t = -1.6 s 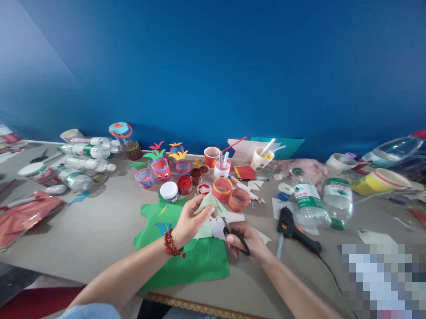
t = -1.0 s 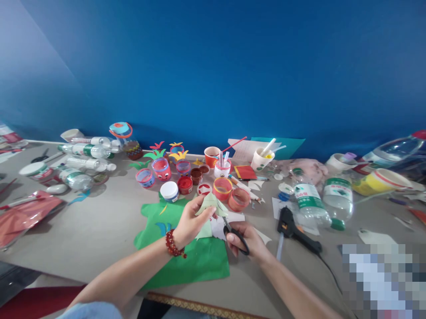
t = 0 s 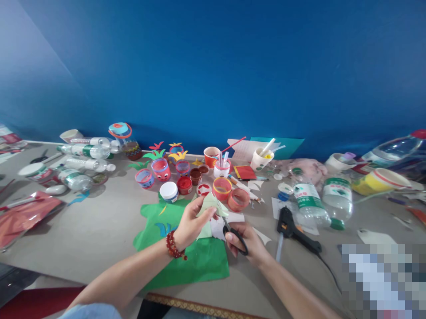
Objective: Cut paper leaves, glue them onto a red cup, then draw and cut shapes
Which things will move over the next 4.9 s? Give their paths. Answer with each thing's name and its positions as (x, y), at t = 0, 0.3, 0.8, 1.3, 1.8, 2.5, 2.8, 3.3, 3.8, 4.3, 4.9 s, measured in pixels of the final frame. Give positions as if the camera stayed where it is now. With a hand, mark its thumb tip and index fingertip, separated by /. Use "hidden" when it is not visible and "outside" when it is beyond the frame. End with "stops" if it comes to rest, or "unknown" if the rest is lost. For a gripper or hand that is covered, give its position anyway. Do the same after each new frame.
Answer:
left hand: (218, 207)/(216, 210) (218, 207)/(217, 209) (218, 206)/(216, 210) (217, 207)/(216, 207) (211, 202)/(211, 200) (212, 205)/(212, 205) (211, 207)/(213, 208) stops

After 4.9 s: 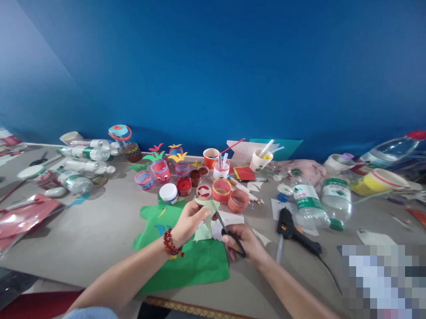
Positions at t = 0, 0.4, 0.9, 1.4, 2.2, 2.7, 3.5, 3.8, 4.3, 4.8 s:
black-handled scissors: (227, 232) (227, 232) (227, 232) (227, 232) (234, 222) (247, 237) (261, 243) (251, 244) (247, 243) (251, 246)
pale green paper leaf cutout: (210, 206) (210, 205) (210, 205) (210, 205) (206, 200) (209, 200) (183, 180) (182, 186) (183, 190) (194, 197)
left hand: (212, 210)/(213, 212) (211, 210)/(213, 211) (212, 209)/(213, 212) (211, 209)/(212, 212) (212, 203)/(212, 201) (214, 205)/(209, 205) (187, 187)/(182, 185) (186, 192)/(182, 188) (187, 196)/(185, 194) (197, 200)/(193, 201)
right hand: (221, 237)/(232, 246) (221, 237)/(231, 247) (221, 236)/(231, 247) (221, 236)/(231, 246) (222, 226)/(229, 228) (255, 248)/(258, 249) (264, 249)/(270, 247) (251, 243)/(255, 242) (249, 250)/(251, 249) (233, 193)/(229, 197)

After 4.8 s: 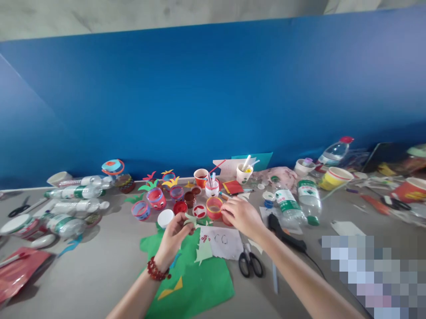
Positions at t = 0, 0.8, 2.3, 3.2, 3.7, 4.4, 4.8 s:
pale green paper leaf cutout: (191, 220) (191, 220) (195, 221) (206, 212) (208, 216) (209, 209) (206, 208)
black hot glue gun: (283, 235) (283, 235) (283, 235) (280, 235) (279, 235) (283, 224) (250, 224)
translucent red plastic cup: (228, 218) (228, 218) (218, 216) stops
red cup with yellow band: (214, 208) (211, 202) (210, 197) stops
left hand: (194, 222)/(191, 223) (194, 222)/(190, 224) (196, 225)/(194, 223) (207, 218)/(205, 214) (210, 220)/(207, 220) (212, 211)/(208, 214) (208, 209)/(206, 208)
right hand: (224, 209)/(222, 212) (214, 204)/(216, 210) (221, 217)/(223, 224) (263, 217)/(261, 219) (296, 245)/(284, 228) (273, 234)/(268, 233) (242, 233)/(237, 237)

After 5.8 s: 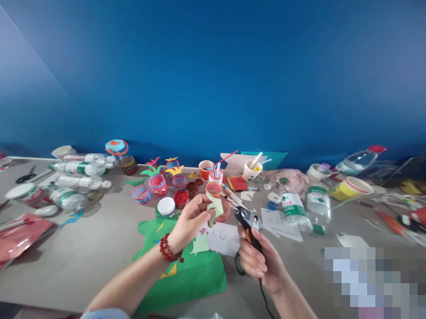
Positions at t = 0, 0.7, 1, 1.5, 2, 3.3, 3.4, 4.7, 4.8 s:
black hot glue gun: (246, 222) (251, 231) (249, 226) (252, 222) (258, 220) (249, 228) stops
left hand: (217, 209)/(215, 205) (217, 210)/(216, 207) (217, 210)/(214, 208) (218, 208)/(213, 210) (216, 207)/(210, 211) (216, 210)/(210, 214) (215, 210)/(210, 215) (214, 213)/(211, 219) (214, 214)/(210, 219)
right hand: (251, 229)/(246, 237) (239, 238)/(237, 237) (239, 233)/(240, 238) (241, 229)/(238, 232) (247, 226)/(244, 228) (239, 234)/(238, 233) (238, 234)/(239, 235) (238, 229)/(240, 232) (239, 229)/(240, 232)

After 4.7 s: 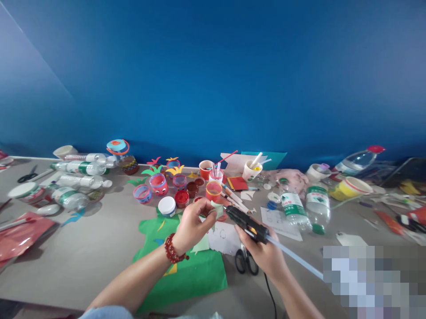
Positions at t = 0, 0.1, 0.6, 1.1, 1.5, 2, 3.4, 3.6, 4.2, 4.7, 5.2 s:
black hot glue gun: (248, 225) (248, 225) (248, 224) (247, 224) (246, 225) (247, 227) (247, 233) stops
right hand: (238, 227)/(240, 231) (239, 228)/(240, 231) (240, 227)/(238, 229) (241, 228)/(238, 229) (240, 228)/(238, 229) (241, 230)/(239, 233) (240, 233)/(239, 235) stops

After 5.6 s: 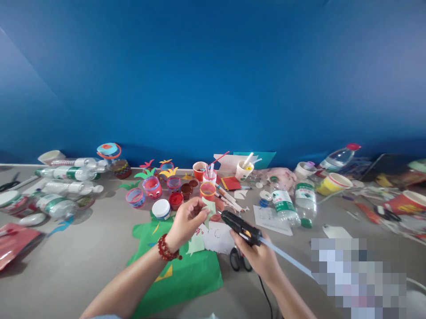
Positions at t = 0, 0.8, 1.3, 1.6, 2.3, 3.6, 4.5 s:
pale green paper leaf cutout: (209, 208) (206, 206) (213, 217) (217, 226) (234, 200) (231, 194) (225, 197)
black hot glue gun: (241, 229) (272, 237) (279, 240) stops
translucent red plastic cup: (217, 210) (217, 210) (217, 210) (217, 210) (215, 209) (217, 216) (223, 219)
left hand: (209, 210)/(205, 214) (209, 208)/(204, 209) (214, 221)/(210, 223) (209, 233)/(211, 233) (216, 216)/(210, 198) (232, 227)/(221, 207) (229, 229)/(217, 200)
right hand: (233, 233)/(234, 237) (282, 248)/(273, 233) (267, 234)/(265, 229) (224, 227)/(222, 225) (239, 203)/(242, 207) (236, 198)/(238, 202) (232, 201)/(233, 204)

